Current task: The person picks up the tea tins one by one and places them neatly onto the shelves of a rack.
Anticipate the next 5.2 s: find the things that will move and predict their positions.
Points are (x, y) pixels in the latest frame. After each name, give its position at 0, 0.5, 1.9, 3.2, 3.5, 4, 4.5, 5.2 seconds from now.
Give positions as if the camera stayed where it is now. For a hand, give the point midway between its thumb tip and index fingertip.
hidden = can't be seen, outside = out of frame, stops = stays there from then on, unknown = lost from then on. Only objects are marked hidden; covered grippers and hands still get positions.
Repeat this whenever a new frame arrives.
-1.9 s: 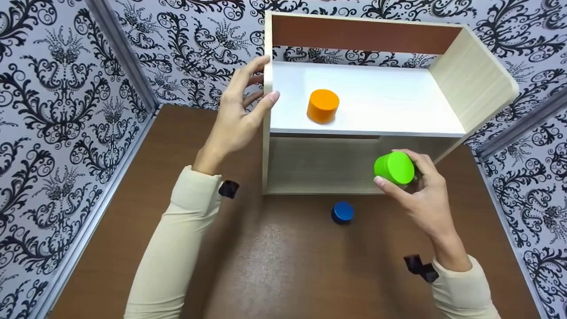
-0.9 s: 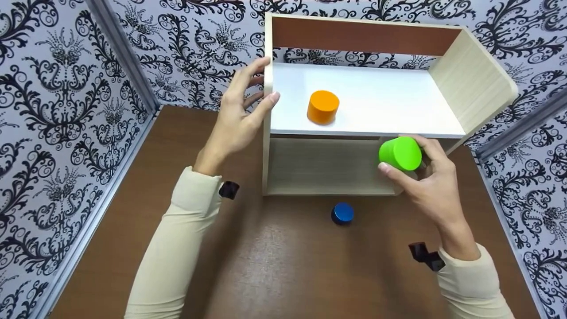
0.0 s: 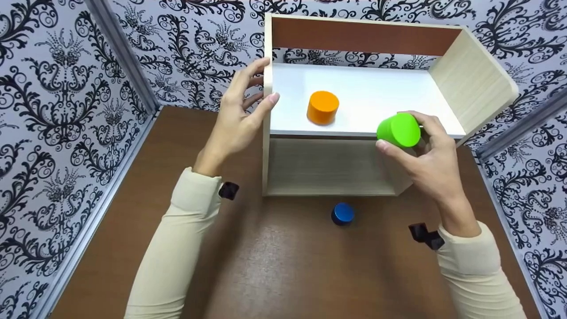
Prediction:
green tea tin: (399, 130) (395, 118) (375, 106) (370, 108) stops
right hand: (391, 131) (387, 119) (367, 106) (362, 109) (363, 109) (362, 108) (371, 103) (390, 106)

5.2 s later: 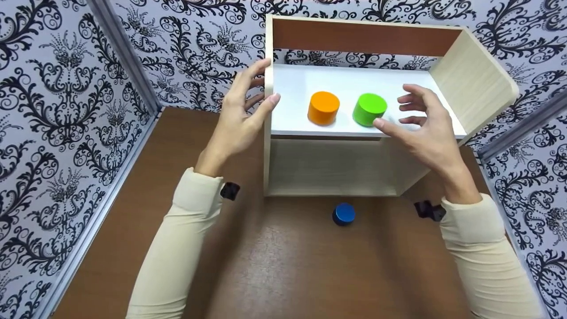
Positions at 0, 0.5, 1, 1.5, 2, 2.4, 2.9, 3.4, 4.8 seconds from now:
right hand: (390, 107) (401, 120) (406, 136) (405, 154) (394, 168) (387, 178) (380, 191) (372, 202) (352, 214)

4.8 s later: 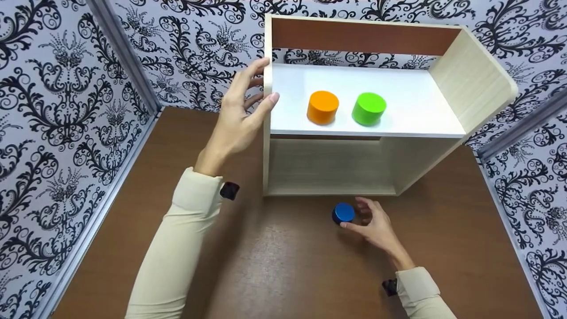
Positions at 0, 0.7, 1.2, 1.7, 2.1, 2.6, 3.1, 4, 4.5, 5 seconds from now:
blue tea tin: (344, 214) (344, 214) (343, 213) (344, 213) (343, 213) (344, 213) (347, 213) (353, 211) (356, 210) (363, 205)
right hand: (351, 214) (344, 215) (342, 214) (340, 214) (340, 215) (341, 217) (343, 215) (348, 213) (350, 212) (357, 207)

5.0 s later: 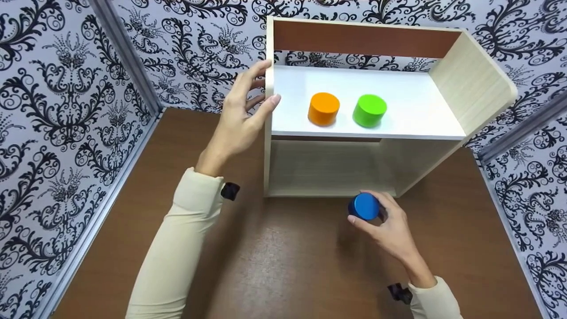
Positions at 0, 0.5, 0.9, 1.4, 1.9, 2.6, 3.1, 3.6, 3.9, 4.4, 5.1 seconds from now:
blue tea tin: (364, 206) (371, 204) (375, 203) (382, 197) (392, 190) (406, 175) (414, 164) (422, 148) (427, 140) (431, 126) (425, 114)
right hand: (357, 208) (362, 206) (367, 203) (374, 198) (384, 189) (396, 174) (404, 162) (412, 149) (415, 140) (420, 127) (418, 114)

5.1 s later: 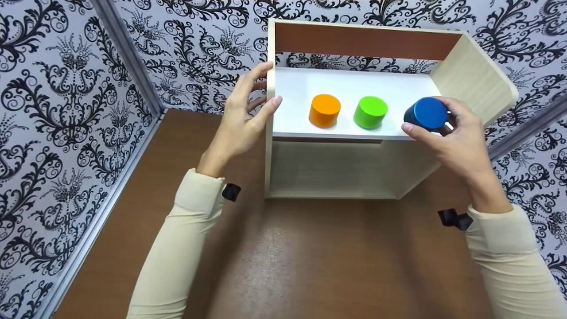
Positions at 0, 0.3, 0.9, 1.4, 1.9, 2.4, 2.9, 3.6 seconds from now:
blue tea tin: (426, 115) (426, 112) (421, 112) (418, 113) stops

